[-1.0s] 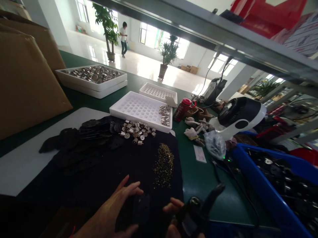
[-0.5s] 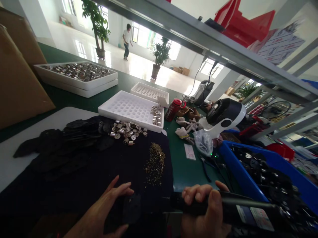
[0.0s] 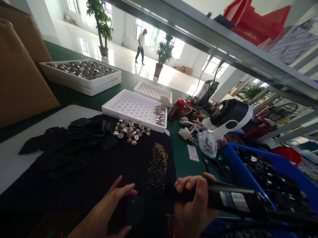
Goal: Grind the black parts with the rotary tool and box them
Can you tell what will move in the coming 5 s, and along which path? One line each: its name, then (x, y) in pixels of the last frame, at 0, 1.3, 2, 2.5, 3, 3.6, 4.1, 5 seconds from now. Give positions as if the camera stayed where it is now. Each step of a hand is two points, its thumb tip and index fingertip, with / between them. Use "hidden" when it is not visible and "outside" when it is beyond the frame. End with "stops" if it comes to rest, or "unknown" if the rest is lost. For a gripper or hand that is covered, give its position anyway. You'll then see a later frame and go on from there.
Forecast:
black electric rotary tool: (219, 196) (213, 192) (194, 207) (183, 204) (181, 197) (215, 197) (206, 187) (207, 207)
flat black plastic part: (134, 210) (135, 209) (128, 212) (129, 210) (130, 209) (135, 210) stops
left hand: (117, 216)/(133, 188) (115, 219)/(132, 187) (121, 223)/(134, 187) (123, 223)/(135, 187) (124, 221)/(135, 190) (118, 219)/(134, 190) (119, 220)/(135, 190) (124, 221)/(135, 190)
right hand: (201, 177)/(204, 174) (197, 173)/(201, 172) (174, 189)/(178, 181) (159, 186)/(165, 185) (159, 180)/(166, 176) (198, 176)/(201, 174) (191, 170)/(192, 169) (194, 189)/(192, 183)

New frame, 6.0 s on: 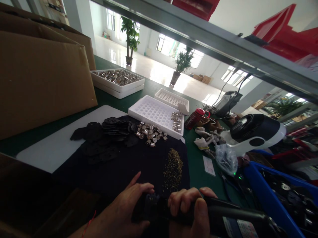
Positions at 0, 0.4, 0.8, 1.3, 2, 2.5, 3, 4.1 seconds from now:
black electric rotary tool: (219, 215) (212, 215) (200, 212) (247, 223) (229, 207) (226, 203) (233, 221) (219, 221)
left hand: (139, 217)/(154, 188) (140, 217)/(154, 188) (143, 218)/(153, 190) (139, 216)/(152, 188) (138, 215)/(153, 189) (138, 215)/(153, 189) (141, 217)/(155, 190) (138, 222)/(150, 199)
right hand: (203, 197)/(202, 191) (192, 197)/(194, 194) (166, 189)/(174, 188) (226, 198)/(232, 194) (212, 186)/(214, 185) (210, 184)/(211, 183) (215, 197)/(216, 192) (203, 205)/(204, 198)

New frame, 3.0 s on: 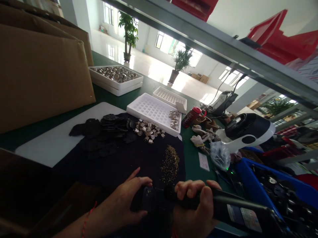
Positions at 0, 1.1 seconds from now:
black electric rotary tool: (223, 206) (209, 205)
left hand: (139, 208)/(153, 182) (137, 212)/(148, 192)
right hand: (207, 186)/(209, 182) (197, 192)/(198, 187)

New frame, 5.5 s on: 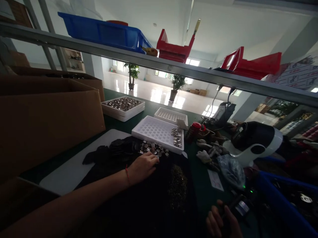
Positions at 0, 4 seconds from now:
left hand: (157, 168)/(158, 165) outside/(156, 196)

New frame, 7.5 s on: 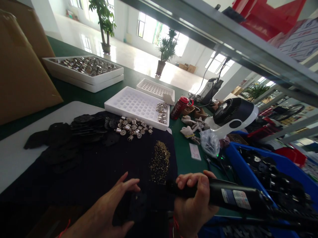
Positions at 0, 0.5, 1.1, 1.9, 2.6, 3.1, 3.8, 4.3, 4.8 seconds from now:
black electric rotary tool: (219, 193) (217, 194) (218, 215) (202, 216) (206, 214) (203, 209) (197, 207) (190, 205) (183, 203)
left hand: (120, 215)/(137, 183) (123, 214)/(139, 182) (124, 217)/(141, 186) (124, 220)/(141, 200) (125, 221)/(141, 202) (124, 221)/(141, 192) (125, 221)/(139, 187) (128, 221)/(140, 188) (130, 220)/(140, 189)
right hand: (203, 174)/(204, 172) (202, 174)/(204, 174) (204, 196)/(204, 189) (190, 202)/(189, 194) (194, 200)/(191, 192) (192, 195)/(189, 189) (183, 192)/(182, 185) unknown

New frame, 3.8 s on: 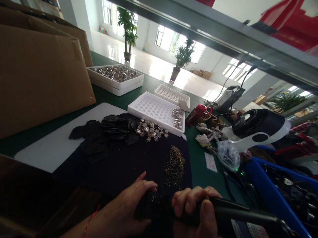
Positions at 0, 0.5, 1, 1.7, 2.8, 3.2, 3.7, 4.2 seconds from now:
black electric rotary tool: (224, 217) (216, 213) (208, 210) (218, 206) (202, 194) (264, 226) (241, 205) (239, 203)

